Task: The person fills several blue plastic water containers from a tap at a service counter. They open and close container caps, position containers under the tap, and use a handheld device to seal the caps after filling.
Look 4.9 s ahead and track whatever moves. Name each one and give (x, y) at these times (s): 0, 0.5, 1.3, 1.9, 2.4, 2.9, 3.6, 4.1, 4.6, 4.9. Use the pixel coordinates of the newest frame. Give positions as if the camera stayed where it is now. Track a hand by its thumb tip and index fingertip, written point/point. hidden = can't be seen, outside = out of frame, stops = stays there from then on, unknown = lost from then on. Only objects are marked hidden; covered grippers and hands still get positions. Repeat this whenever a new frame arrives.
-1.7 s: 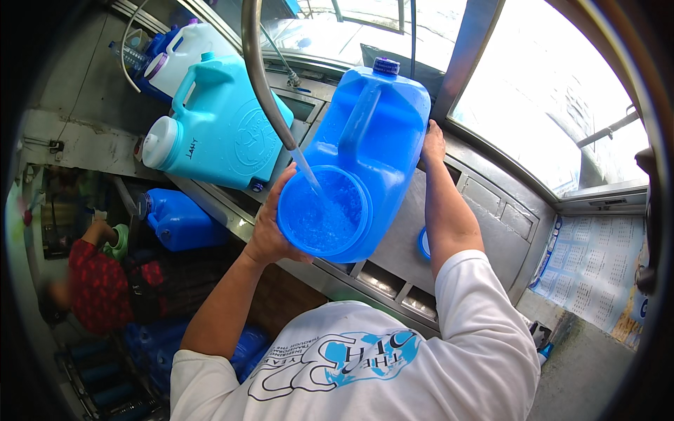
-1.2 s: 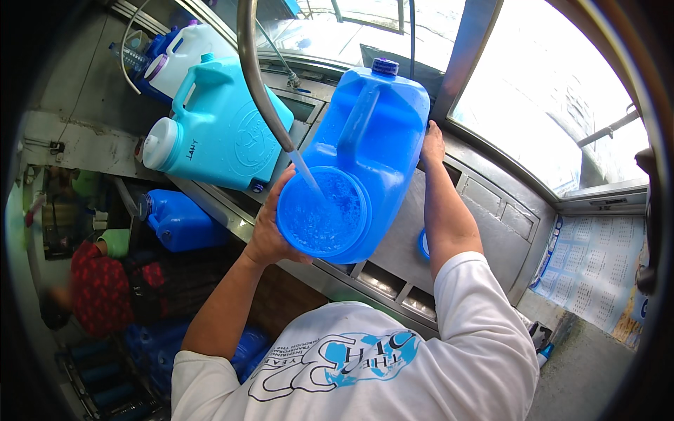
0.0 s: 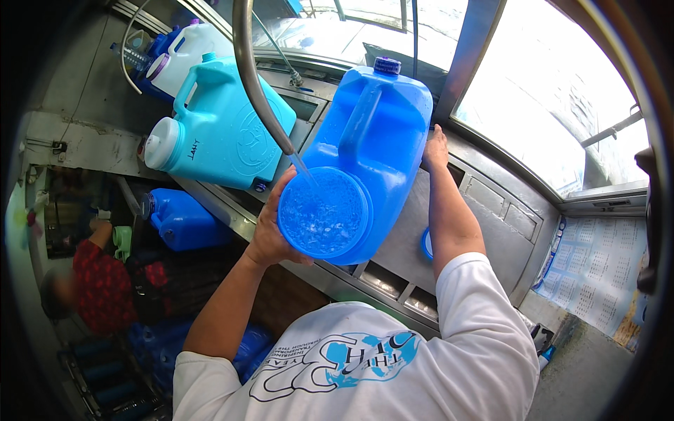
round blue screw cap: (427, 244) (427, 244) (427, 244) (431, 261) (309, 310) (191, 305) (182, 322) outside (397, 341) (420, 342)
translucent white inner lid: hidden hidden (433, 235) (429, 265) hidden hidden (227, 269) (170, 258) (322, 217) (342, 206)
left hand: (316, 273)/(294, 170) (317, 271)/(294, 169) (315, 274)/(290, 172) (323, 255)/(298, 163) (323, 248)/(335, 249) (231, 228)/(289, 229) (270, 227)/(297, 223) (170, 224)/(233, 177) (349, 219)/(357, 153) (355, 227)/(363, 160)
right hand: (424, 140)/(439, 124) (424, 136)/(437, 121) (430, 146)/(437, 130) (458, 244)/(457, 241) (360, 281)/(372, 267) (257, 283)/(261, 234) (257, 288)/(287, 237) (413, 376)/(417, 290) (399, 314)/(427, 291) (413, 320)/(440, 298)

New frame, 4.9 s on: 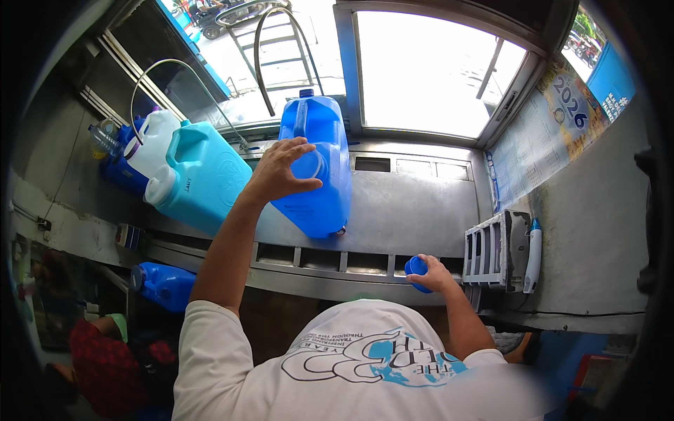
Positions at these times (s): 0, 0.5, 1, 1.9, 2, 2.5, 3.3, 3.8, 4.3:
round blue screw cap: (419, 274) (347, 176) (287, 168) (287, 172) (297, 170) stops
left hand: (319, 186)/(309, 146) (289, 160)/(297, 132) (309, 202)/(291, 147) (302, 200)/(277, 152) (299, 201)/(272, 157) (259, 175)/(245, 154) (265, 223)/(237, 204) (290, 238)/(262, 213) (379, 277)/(374, 251)
right hand: (408, 279)/(422, 255) (339, 193)/(360, 149) (313, 155)/(323, 140) (346, 213)/(358, 197) (385, 267)/(395, 259) (487, 297)/(486, 294) (476, 282)/(487, 281) (472, 285)/(480, 284) (478, 304)/(476, 302)

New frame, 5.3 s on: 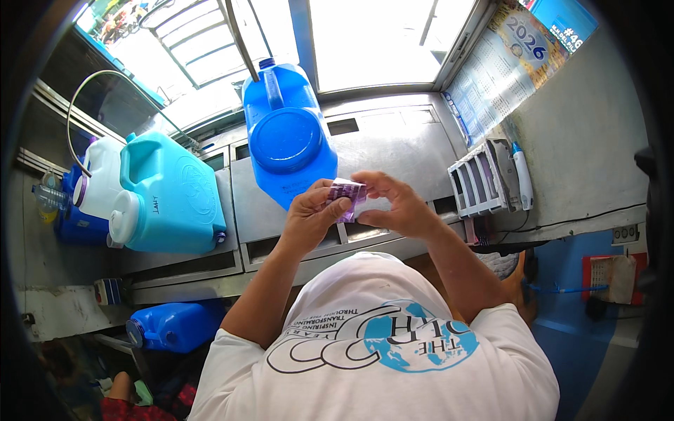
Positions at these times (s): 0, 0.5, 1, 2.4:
purple printed plastic seal: (347, 197) (291, 142) (283, 148) (302, 145)
left hand: (350, 204)/(352, 198) (269, 152)/(253, 133) (254, 128)/(252, 147) (314, 158)/(291, 105)
right hand: (359, 214)/(354, 183) (331, 127)/(333, 125) (306, 113)/(312, 113) (512, 187)/(521, 183)

